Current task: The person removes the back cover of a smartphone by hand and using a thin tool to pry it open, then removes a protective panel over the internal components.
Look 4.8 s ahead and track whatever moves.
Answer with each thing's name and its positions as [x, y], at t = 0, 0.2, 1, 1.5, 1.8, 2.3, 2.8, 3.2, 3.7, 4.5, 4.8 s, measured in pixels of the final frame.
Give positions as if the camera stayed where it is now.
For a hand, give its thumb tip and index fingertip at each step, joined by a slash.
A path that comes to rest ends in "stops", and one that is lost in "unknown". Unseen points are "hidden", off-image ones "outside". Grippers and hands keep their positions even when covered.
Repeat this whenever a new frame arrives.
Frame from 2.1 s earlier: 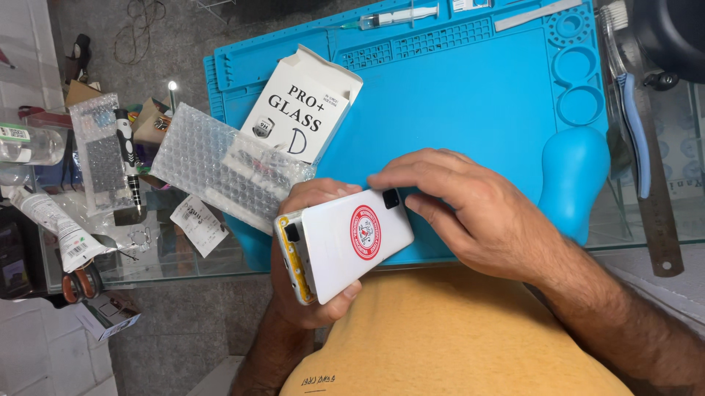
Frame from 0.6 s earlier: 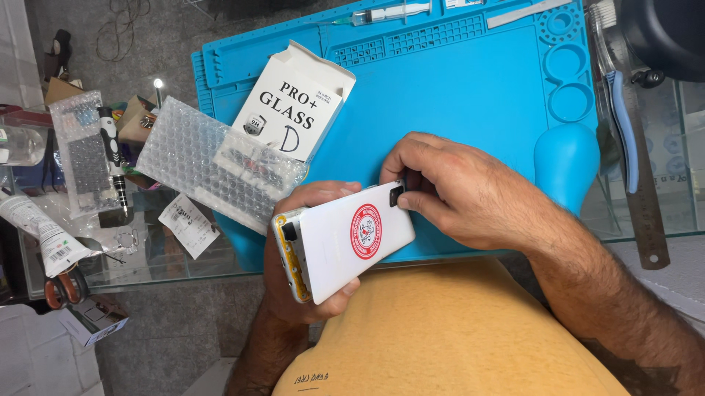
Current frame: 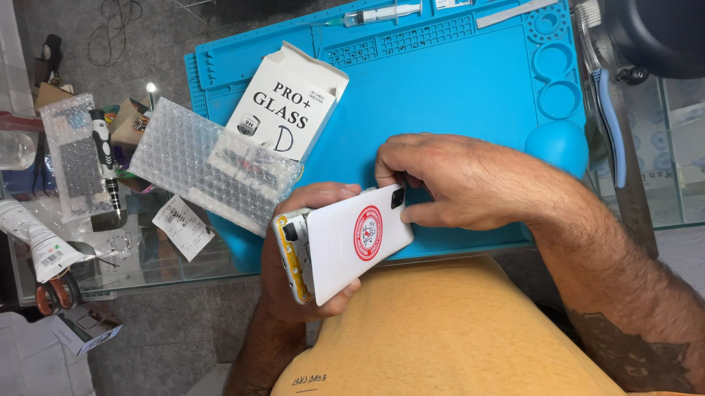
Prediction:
white smartphone body: [294, 255] [294, 255] [354, 240] [377, 251] [385, 246] [415, 240] [405, 208] [389, 202] [442, 256] [383, 197] [319, 192]
phone back cover: [357, 240] [356, 239] [393, 242] [414, 243] [436, 248] [477, 250] [460, 244] [447, 233] [566, 288] [469, 286] [538, 272]
left hand: [357, 281]/[333, 200] [358, 282]/[333, 200] [378, 273]/[367, 193] [384, 289]/[375, 186] [384, 288]/[385, 182] [394, 281]/[397, 174] [354, 269]/[390, 169] [331, 277]/[385, 169] [396, 299]/[431, 226] [312, 278]/[368, 162] [270, 262]/[299, 120]
right hand: [409, 216]/[398, 197] [410, 213]/[397, 194] [406, 209]/[378, 185] [397, 282]/[400, 191] [418, 241]/[413, 207] [446, 236]/[437, 225] [423, 227]/[423, 220] [410, 234]/[409, 221] [524, 214]/[522, 196] [438, 275]/[429, 267] [531, 271]/[500, 247]

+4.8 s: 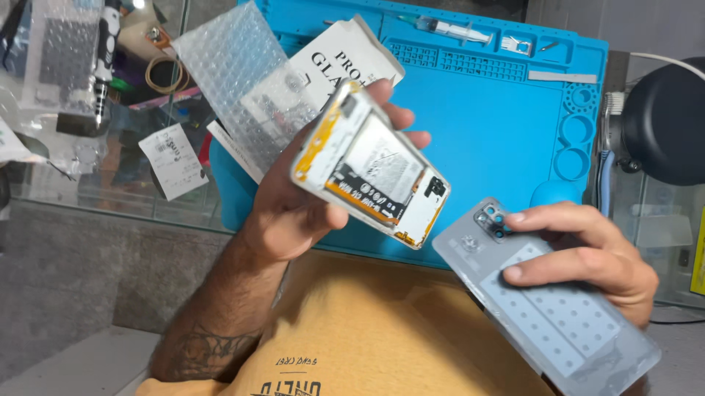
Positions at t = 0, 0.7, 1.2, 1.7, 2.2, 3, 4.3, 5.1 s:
white smartphone body: [370, 167] [402, 182] [406, 197] [429, 176] [423, 178] stops
phone back cover: [542, 301] [555, 218] [545, 208] [545, 208] [527, 214] [497, 204] stops
left hand: [335, 217]/[379, 90] [400, 243]/[368, 151] [381, 227]/[379, 189] [400, 230]/[395, 177] [391, 235]/[387, 203] [384, 249]/[382, 229] [379, 281]/[318, 264] [399, 241]/[391, 201]
right hand: [545, 298]/[513, 271] [548, 198]/[554, 193] [542, 193]/[550, 200] [547, 194]/[549, 199] [526, 207]/[527, 220] [572, 214]/[552, 214] [555, 210]/[531, 213] [521, 205]/[530, 187]

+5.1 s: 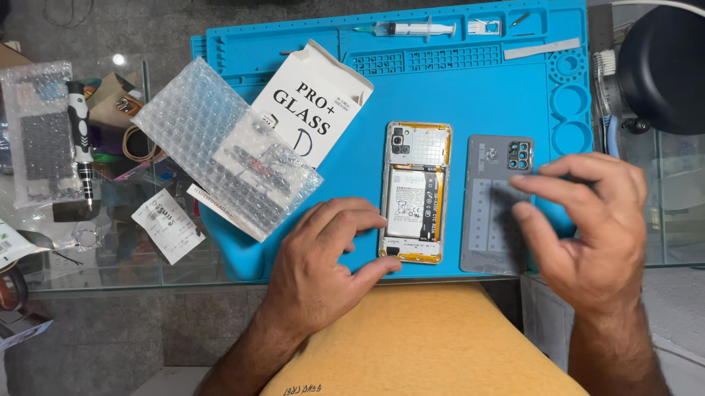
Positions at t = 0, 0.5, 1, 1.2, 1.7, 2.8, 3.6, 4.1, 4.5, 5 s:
phone back cover: [496, 205] [496, 205] [496, 205] [496, 205] [496, 205] [496, 268] [469, 254] [509, 187] [497, 184] [499, 183]
left hand: [400, 262]/[382, 226] [400, 266]/[384, 232] [394, 267]/[379, 246] [397, 266]/[377, 249] [395, 263]/[378, 252] [483, 320]/[472, 322] [439, 292]/[439, 296] [389, 255]/[390, 258] [403, 259]/[394, 253] [406, 268]/[399, 256]
right hand: [519, 199]/[523, 180] [468, 218]/[453, 193] [499, 279]/[514, 222] [509, 281]/[521, 249] [511, 276]/[516, 281] [546, 362]/[561, 317] [503, 270]/[494, 283] [546, 214]/[537, 210] [531, 201]/[529, 188] [530, 197]/[528, 184]

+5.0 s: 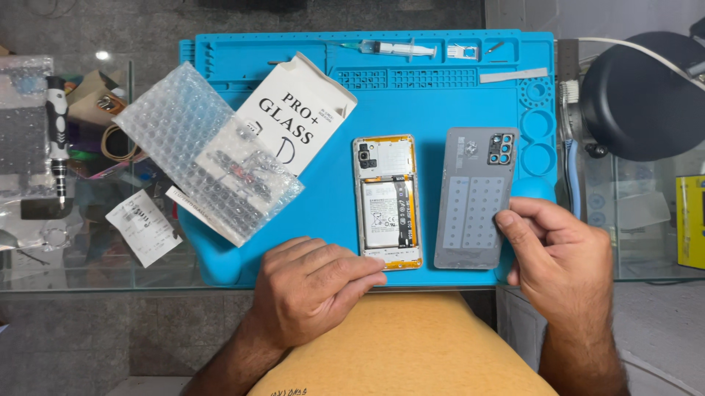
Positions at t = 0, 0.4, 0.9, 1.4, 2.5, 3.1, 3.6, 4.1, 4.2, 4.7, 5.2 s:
left hand: [385, 279]/[378, 266] [387, 276]/[379, 265] [388, 272]/[379, 264] [387, 272]/[379, 265] [393, 284]/[380, 236] [387, 277]/[381, 263] [382, 287]/[377, 267] [380, 282]/[385, 268] [372, 273]/[393, 266] [376, 274]/[397, 269] [383, 282]/[387, 265]

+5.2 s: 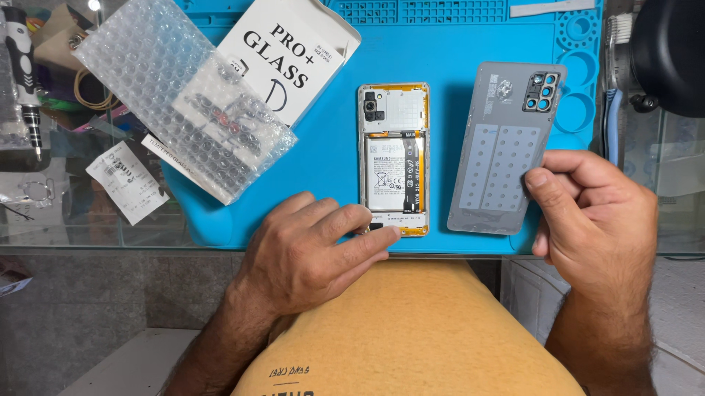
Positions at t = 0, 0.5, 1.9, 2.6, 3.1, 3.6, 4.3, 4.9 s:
white smartphone body: [393, 160] [393, 160] [394, 162] [415, 191] [340, 174] [333, 158] stops
phone back cover: [506, 148] [505, 149] [511, 137] [493, 133] stops
left hand: [388, 248]/[393, 230] [390, 250]/[379, 227] [409, 172]/[439, 181] [415, 223]/[472, 128] [275, 191]/[383, 82] [252, 142]/[390, 77] [277, 134]/[397, 81] [276, 139]/[406, 72]
right hand: [534, 168]/[532, 157] [534, 168]/[534, 157] [539, 170]/[568, 139] [447, 192]/[449, 197] [433, 191]/[405, 196] [402, 235]/[409, 218] [398, 234]/[404, 228] [390, 243]/[408, 239]

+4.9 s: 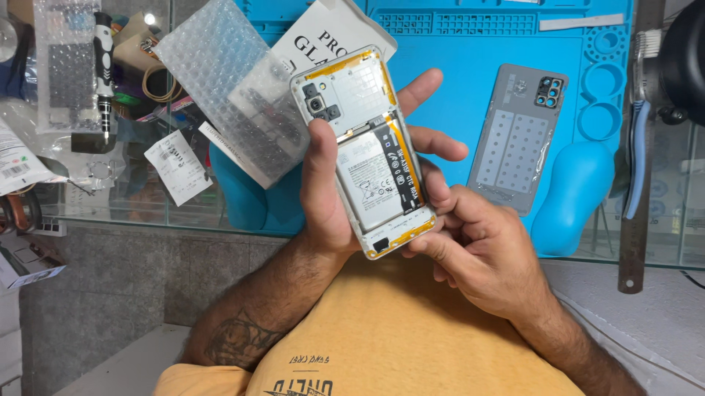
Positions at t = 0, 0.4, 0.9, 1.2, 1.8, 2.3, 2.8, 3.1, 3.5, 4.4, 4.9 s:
white smartphone body: [363, 153] [362, 160] [357, 165] [358, 167] [364, 174] [370, 177] [374, 182] [375, 184] [372, 182] [374, 177] [421, 165]
left hand: [315, 128]/[432, 77] [315, 123]/[443, 101] [319, 145]/[444, 103] [321, 149]/[444, 107] [330, 156]/[446, 109] [336, 173]/[450, 111] [338, 193]/[455, 116] [334, 196]/[454, 116] [335, 187]/[453, 116] [334, 158]/[456, 118] [422, 276]/[353, 136]
right hand: [409, 237]/[426, 235] [391, 254]/[423, 251] [389, 257]/[425, 257] [389, 258]/[423, 254] [391, 256]/[417, 253] [393, 258]/[418, 258] [397, 257]/[407, 248] [394, 256]/[407, 249] [395, 259]/[412, 254] [421, 243]/[416, 242] [447, 211]/[429, 204]

